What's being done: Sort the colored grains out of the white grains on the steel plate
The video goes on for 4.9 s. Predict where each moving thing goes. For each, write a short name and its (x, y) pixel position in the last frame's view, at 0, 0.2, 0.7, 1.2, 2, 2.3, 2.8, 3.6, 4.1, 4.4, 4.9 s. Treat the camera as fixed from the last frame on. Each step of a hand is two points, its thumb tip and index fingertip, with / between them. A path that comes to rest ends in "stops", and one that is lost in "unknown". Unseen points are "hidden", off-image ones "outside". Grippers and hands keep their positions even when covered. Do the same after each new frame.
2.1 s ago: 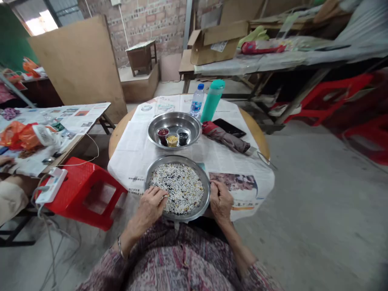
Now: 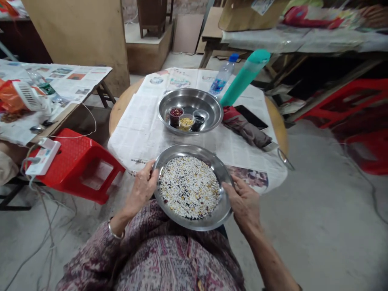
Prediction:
steel plate of mixed grains: (192, 187) (186, 176) (186, 167) stops
left hand: (156, 169)/(160, 162) (153, 163)/(156, 156) (154, 157)/(155, 148) (168, 161)/(173, 160) (153, 157)/(155, 156) stops
right hand: (220, 180)/(219, 172) (213, 173)/(213, 166) (214, 164)/(216, 158) (184, 167)/(182, 168) (190, 166)/(188, 169) (190, 166)/(187, 167) (167, 159)/(164, 160) (176, 157)/(172, 158) (171, 161)/(168, 162) (169, 161)/(167, 163) (172, 159)/(168, 159)

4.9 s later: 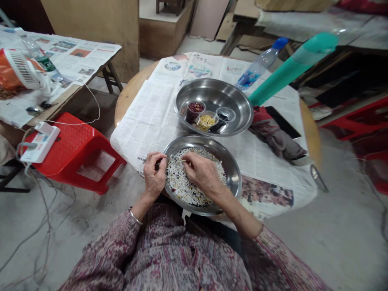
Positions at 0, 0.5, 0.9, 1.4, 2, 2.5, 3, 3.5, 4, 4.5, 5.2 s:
right hand: (185, 162)/(180, 162) (219, 120)/(217, 122) (197, 147)/(193, 146) (181, 160)/(180, 163) (180, 162)/(179, 166) (182, 161)/(180, 164) (193, 164)/(190, 165) (181, 159)/(180, 163) (208, 164)/(206, 164) (197, 159)/(191, 158) (195, 157)/(189, 157)

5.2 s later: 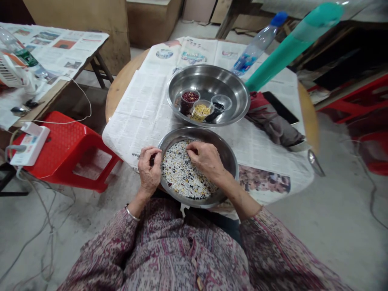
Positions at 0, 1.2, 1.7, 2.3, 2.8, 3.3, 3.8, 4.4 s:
right hand: (190, 150)/(184, 150) (189, 157)/(184, 155) (188, 158)/(181, 158) (191, 158)/(184, 157) (188, 156)/(181, 155) (186, 156)/(182, 158) (182, 157)/(176, 156) (180, 159)/(176, 160)

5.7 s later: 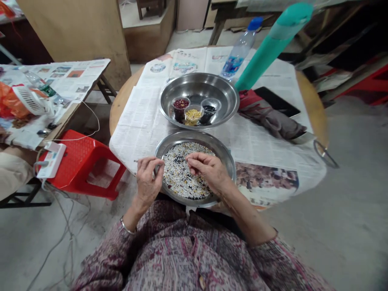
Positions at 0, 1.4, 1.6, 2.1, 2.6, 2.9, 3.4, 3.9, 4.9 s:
left hand: (162, 165)/(164, 164) (189, 173)/(191, 170) (190, 170)/(192, 168) (189, 171)/(193, 169) (189, 172)/(193, 170) (189, 172)/(193, 172) (183, 169)/(187, 169) (191, 170)/(193, 171) (183, 176)/(186, 179)
right hand: (187, 160)/(186, 161) (190, 167)/(188, 167) (192, 167)/(190, 166) (191, 168)/(189, 168) (189, 168)/(188, 168) (190, 167)/(188, 167) (193, 166)/(192, 166) (193, 170)/(192, 168) (200, 168)/(197, 169)

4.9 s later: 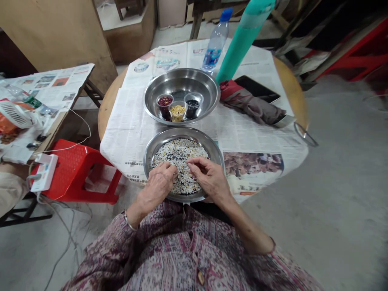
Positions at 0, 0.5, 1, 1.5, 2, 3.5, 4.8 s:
left hand: (174, 173)/(177, 176) (175, 162)/(178, 160) (171, 159)/(172, 161) (184, 160)/(187, 161) (181, 157)/(183, 158) (178, 163)/(181, 164) (181, 159)/(185, 158)
right hand: (187, 164)/(185, 165) (195, 164)/(192, 164) (200, 164)/(196, 162) (199, 163)/(195, 160) (197, 164)/(193, 161) stops

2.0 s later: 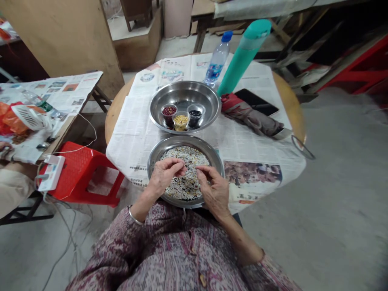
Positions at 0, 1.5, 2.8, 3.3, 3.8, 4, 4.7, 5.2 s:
left hand: (184, 164)/(186, 165) (180, 170)/(184, 170) (183, 166)/(187, 165) (193, 177)/(192, 174) (190, 171)/(188, 180) (186, 173)/(190, 178) (185, 180)/(190, 175) (190, 181)/(193, 179)
right hand: (198, 171)/(194, 169) (199, 172)/(195, 170) (199, 172)/(194, 170) (198, 172)/(193, 170) (196, 172)/(191, 171) (201, 172)/(197, 169) (206, 171)/(203, 168) (205, 173)/(201, 170)

